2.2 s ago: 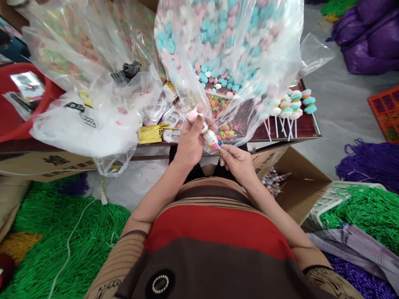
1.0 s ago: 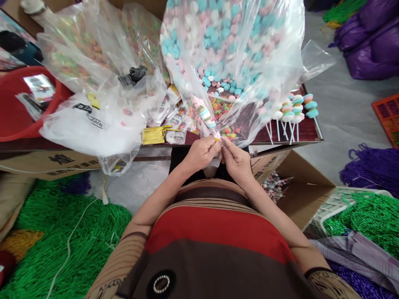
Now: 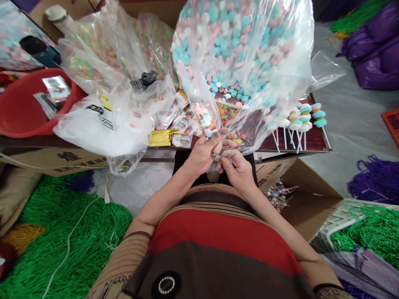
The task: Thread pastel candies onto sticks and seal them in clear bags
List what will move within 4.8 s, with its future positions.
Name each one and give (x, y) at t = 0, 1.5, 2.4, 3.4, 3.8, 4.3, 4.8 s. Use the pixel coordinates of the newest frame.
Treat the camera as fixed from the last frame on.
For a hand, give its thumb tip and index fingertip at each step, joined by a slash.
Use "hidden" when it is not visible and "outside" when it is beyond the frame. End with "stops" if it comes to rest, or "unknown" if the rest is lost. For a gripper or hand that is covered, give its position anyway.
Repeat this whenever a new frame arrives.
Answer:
pastel candy skewer in printed clear wrapper: (207, 124) (228, 144) (224, 147) (228, 149) (224, 146) (223, 150) (228, 139)
left hand: (222, 127)/(225, 138) (225, 157)/(223, 166) (224, 155)/(222, 163) (222, 158)/(221, 162) (217, 155)/(216, 156) (217, 155)/(215, 154) (225, 150)/(224, 161)
right hand: (225, 158)/(223, 157) (230, 141)/(234, 126) (227, 140)/(228, 138) (249, 136)/(243, 142) (230, 152)/(230, 133) (225, 148)/(223, 142) (229, 135)/(221, 122)

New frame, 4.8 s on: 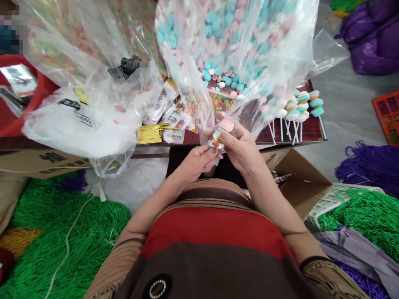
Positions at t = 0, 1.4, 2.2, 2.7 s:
pastel candy skewer in printed clear wrapper: (221, 135) (128, 119) (164, 116) (172, 113)
left hand: (218, 147)/(218, 157) (137, 126)/(144, 136) (166, 125)/(169, 132) (173, 126)/(174, 135)
right hand: (222, 131)/(214, 116) (174, 127)/(176, 130) (177, 124)/(180, 128) (179, 128)/(181, 133)

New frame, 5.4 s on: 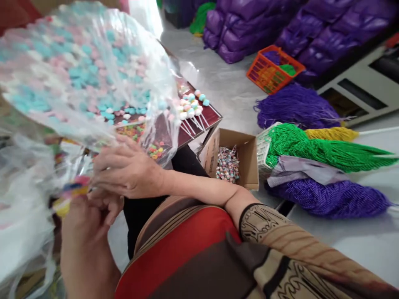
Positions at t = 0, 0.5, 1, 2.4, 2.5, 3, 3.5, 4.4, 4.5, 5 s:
pastel candy skewer in printed clear wrapper: (74, 191) (120, 154) hidden hidden hidden hidden hidden hidden hidden hidden
small empty printed clear bag: hidden hidden hidden (97, 166) (95, 165) (129, 161) (133, 167) (140, 169) (141, 165) (137, 161)
right hand: (95, 184)/(92, 184) (123, 159)/(123, 157) unknown

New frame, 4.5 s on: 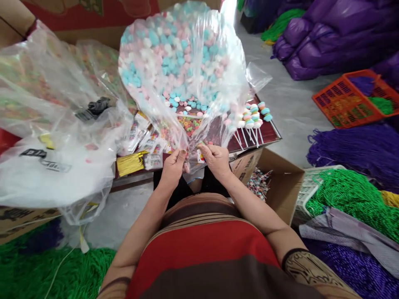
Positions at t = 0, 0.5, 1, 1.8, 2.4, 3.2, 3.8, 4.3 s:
small empty printed clear bag: (194, 155) (192, 151) (187, 151) (188, 155) (185, 150) (191, 156) stops
unwrapped pastel candy skewer: hidden hidden (264, 111) (220, 152) (228, 142) (208, 99) (202, 98) (201, 98)
left hand: (186, 149)/(186, 160) (181, 142)/(180, 151) (174, 144)/(178, 150) (176, 149)/(182, 153) (173, 146)/(175, 155) (178, 152)/(182, 161) stops
right hand: (199, 144)/(209, 160) (246, 122)/(245, 131) (269, 127)/(261, 133) (237, 157)/(234, 158) (245, 147)/(243, 147) (213, 94)/(212, 98) (205, 95)/(207, 100) (207, 93)/(209, 96)

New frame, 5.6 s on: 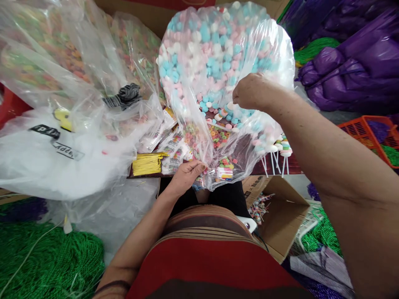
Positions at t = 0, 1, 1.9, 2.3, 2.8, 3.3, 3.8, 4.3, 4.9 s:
small empty printed clear bag: (218, 173) (196, 159) (207, 168) (211, 177) (215, 185) (239, 196) (228, 185) (229, 181) (225, 179)
unwrapped pastel candy skewer: (232, 100) (235, 118) (242, 165) (252, 179) (259, 192) (248, 181) (238, 173) (239, 174) (235, 173)
left hand: (205, 164)/(205, 174) (184, 153)/(186, 159) (195, 162)/(193, 164) (203, 167)/(197, 169) (207, 171)/(204, 173) (242, 203)/(246, 179) (231, 181)/(216, 181) (229, 173)/(223, 175) (226, 172)/(221, 175)
right hand: (238, 99)/(237, 103) (252, 120)/(249, 124) (263, 172)/(262, 169) (278, 181)/(276, 179) (288, 191)/(285, 186) (260, 188)/(253, 184) (255, 183)/(250, 179) (243, 186)/(236, 161) (231, 177)/(226, 158)

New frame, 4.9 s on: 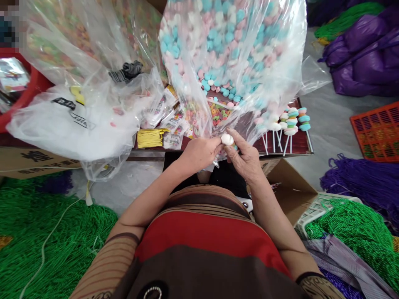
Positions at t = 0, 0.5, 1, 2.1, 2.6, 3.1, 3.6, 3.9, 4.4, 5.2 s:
small empty printed clear bag: (221, 152) (227, 147) (226, 144) (213, 168) (215, 170) (216, 173) (217, 153) (217, 150) (222, 161) (216, 144)
unwrapped pastel candy skewer: (229, 144) (249, 143) (247, 148) (221, 168) (222, 166) (225, 170) (235, 165) (250, 161) (249, 150) (242, 155)
left hand: (222, 145)/(218, 149) (226, 148)/(223, 152) (222, 136)/(222, 137) (221, 156)/(221, 153) (223, 157)/(223, 151) (223, 162)/(226, 153) (210, 149)/(213, 143) (204, 153)/(206, 149) (207, 166)/(209, 170) (201, 140)/(197, 146)
right hand: (224, 146)/(222, 131) (252, 129)/(243, 129) (243, 141)/(242, 138) (220, 183)/(214, 166) (222, 179)/(213, 167) (228, 168)/(227, 151) (238, 159)/(231, 147) (249, 158)/(245, 139) (248, 147)/(240, 133) (243, 147)/(230, 140)

